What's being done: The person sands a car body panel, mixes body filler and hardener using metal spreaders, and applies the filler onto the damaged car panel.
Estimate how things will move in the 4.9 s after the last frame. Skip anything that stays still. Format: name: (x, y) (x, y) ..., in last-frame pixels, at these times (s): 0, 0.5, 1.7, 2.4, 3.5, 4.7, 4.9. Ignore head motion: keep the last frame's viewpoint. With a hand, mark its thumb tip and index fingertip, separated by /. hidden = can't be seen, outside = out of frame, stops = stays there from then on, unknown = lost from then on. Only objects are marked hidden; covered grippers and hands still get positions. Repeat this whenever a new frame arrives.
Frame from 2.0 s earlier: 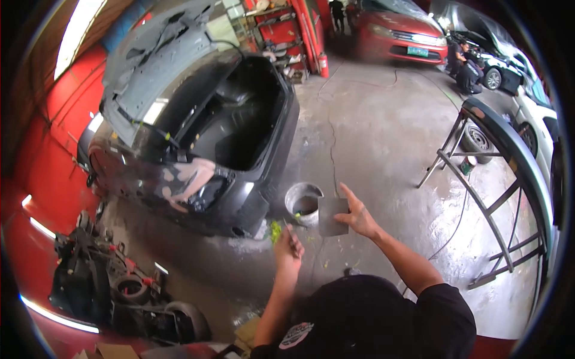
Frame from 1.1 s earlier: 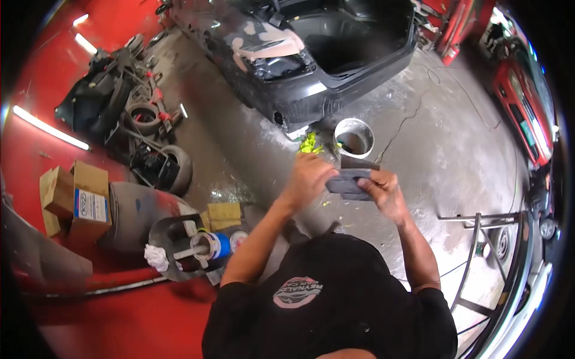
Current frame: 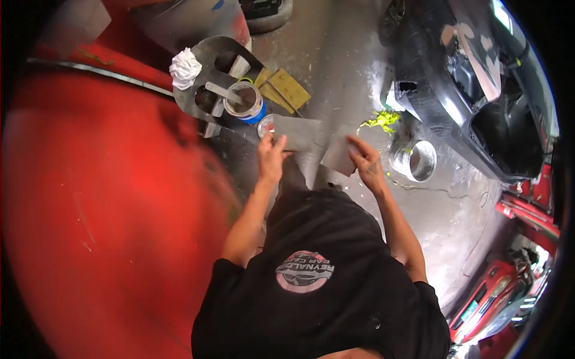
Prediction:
wide metal spreader: (297, 134) (266, 157) (241, 128) (245, 124) (231, 129) (199, 112) (195, 110)
smaller metal spreader: (341, 155) (271, 126) hidden hidden hidden hidden hidden
long flat metal stirring stick: (224, 92) (224, 92) (242, 96) (242, 87) (252, 70) (224, 74) (224, 71)
left hand: (284, 136)/(284, 131) (247, 153)/(259, 144) (239, 128)/(242, 131) (247, 116)/(246, 124) (226, 132)/(231, 132) (190, 126)/(192, 117) (188, 123)/(185, 112)
right hand: (349, 152)/(348, 139) (289, 124)/(286, 124) (247, 94)/(242, 96) (242, 90)/(239, 92) (253, 42)/(253, 47) (254, 39)/(242, 40) (260, 41)/(250, 40)

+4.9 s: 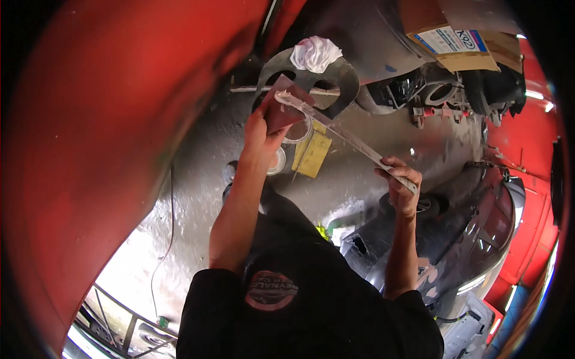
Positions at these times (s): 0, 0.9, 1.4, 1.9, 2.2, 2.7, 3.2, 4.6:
wide metal spreader: (285, 104) (295, 103) (296, 101) (288, 85) (316, 97) (310, 99) (302, 94) (289, 172)
long flat metal stirring stick: (347, 137) (372, 156) (382, 164) (394, 133) (346, 119) (361, 138) (376, 149) hidden
left hand: (266, 101)/(278, 90) (274, 102)/(284, 95) (271, 97)/(280, 93) (257, 82)/(275, 73) (286, 90)/(299, 84) (284, 91)/(298, 85) (270, 84)/(287, 77) (271, 150)/(284, 142)
right hand: (391, 181)/(391, 172) (416, 204)/(419, 196) (428, 219)/(430, 212) (453, 188)/(447, 168) (406, 169)/(401, 159) (417, 179)/(413, 169) (429, 188)/(426, 175) (327, 154)/(324, 145)

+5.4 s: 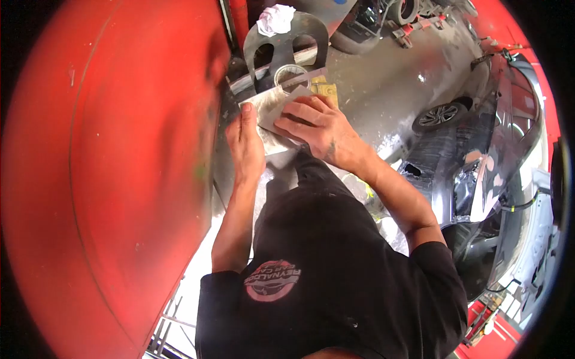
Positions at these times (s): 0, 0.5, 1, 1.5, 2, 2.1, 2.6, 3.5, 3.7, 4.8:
wide metal spreader: (268, 118) (234, 108) (265, 134) (251, 137) (270, 155) (269, 156) (269, 157) (263, 148) (268, 135) (409, 182)
smaller metal spreader: (287, 112) (296, 147) (293, 142) (311, 136) (297, 127) (297, 127) (298, 128) (299, 128) (313, 116) (444, 209)
left hand: (247, 103)/(261, 123) (208, 104)/(222, 96) (252, 124)/(262, 115) (237, 129)/(240, 124) (257, 149)/(261, 148) (256, 150)/(260, 149) (257, 152)/(261, 151) (250, 143)/(255, 141) (256, 126)/(262, 123) (414, 169)/(414, 167)
right hand: (301, 139)/(280, 121) (314, 157)/(296, 145) (313, 172)/(281, 152) (322, 146)/(317, 134) (301, 142)/(295, 124) (301, 143)/(295, 124) (301, 142)/(295, 124) (303, 132)/(297, 126) (318, 119)/(312, 113) (432, 235)/(437, 220)

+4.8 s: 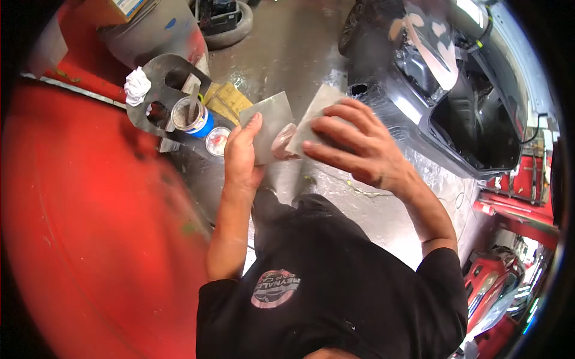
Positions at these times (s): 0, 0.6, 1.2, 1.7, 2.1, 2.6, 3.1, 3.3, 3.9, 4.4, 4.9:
wide metal spreader: (270, 127) (343, 142) (339, 100) (350, 95) (379, 101) (407, 179) (394, 185) (407, 160) (392, 147) (391, 152) (396, 161)
smaller metal spreader: (316, 121) (375, 155) (368, 122) (359, 116) (375, 163) (402, 206) (396, 217) (402, 210) (412, 192) (403, 177) (398, 188)
left hand: (256, 113)/(267, 107) (339, 126)/(345, 123) (334, 85)/(343, 87) (347, 76)/(356, 90) (377, 75)/(382, 93) (414, 160)/(417, 166) (403, 165)/(404, 173) (414, 139)/(415, 149) (399, 131)/(403, 142) (400, 140)/(402, 148) (404, 149)/(401, 159)
right hand: (336, 161)/(309, 145) (381, 182)/(368, 171) (373, 148)/(369, 125) (355, 144)/(348, 116) (376, 183)/(377, 165) (394, 224)/(401, 208) (387, 235)/(392, 219) (392, 231)/(403, 214) (398, 213)/(413, 189) (393, 200)/(402, 176) (381, 211)/(386, 186)

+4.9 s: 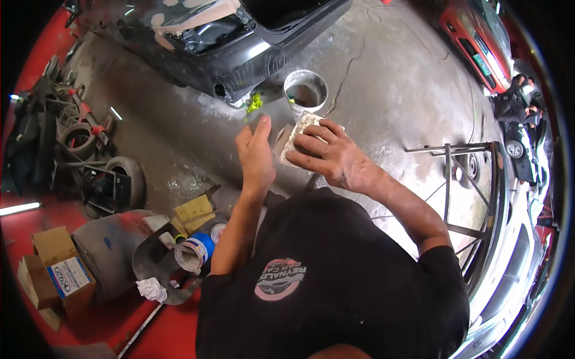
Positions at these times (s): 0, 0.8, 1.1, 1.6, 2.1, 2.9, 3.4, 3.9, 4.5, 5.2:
wide metal spreader: (272, 128) (207, 148) (176, 164) (111, 129) (92, 113) (61, 81) (59, 72) (54, 63) (51, 54) (47, 52)
smaller metal spreader: (301, 138) (255, 118) (178, 156) (142, 111) (98, 94) (66, 71) (58, 65) (61, 51) (53, 50) (52, 48)
left hand: (262, 115)/(273, 121) (186, 150)/(205, 153) (152, 160)/(170, 157) (95, 144)/(107, 135) (83, 118)/(88, 114) (55, 86)/(60, 83) (57, 74)/(60, 71) (50, 66)/(53, 64) (48, 56)/(51, 54) (45, 54)/(47, 53)
right hand: (319, 165)/(291, 157) (274, 139)/(248, 130) (198, 170)/(173, 171) (157, 111)/(138, 118) (109, 94)/(95, 101) (69, 70)/(64, 74) (61, 64)/(55, 67) (63, 49)/(60, 50) (53, 51)/(51, 52) (54, 46)/(52, 48)

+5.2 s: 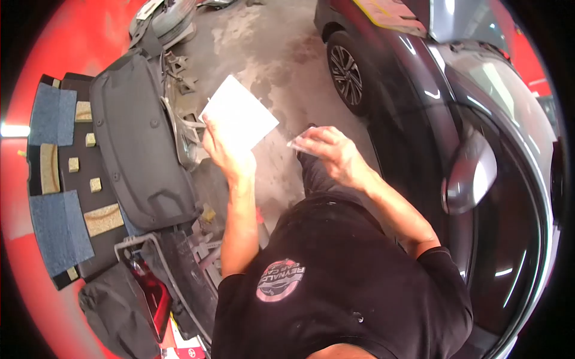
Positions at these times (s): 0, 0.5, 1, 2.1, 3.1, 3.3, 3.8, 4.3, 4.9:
wide metal spreader: (239, 114) (266, 9) outside outside outside outside outside outside outside
smaller metal spreader: (301, 144) outside outside outside outside outside outside outside outside
left hand: (210, 118)/(228, 111) (250, 3)/(260, 3) outside outside outside outside outside outside outside
right hand: (323, 160)/(298, 144) (306, 12)/outside outside outside outside outside outside outside outside

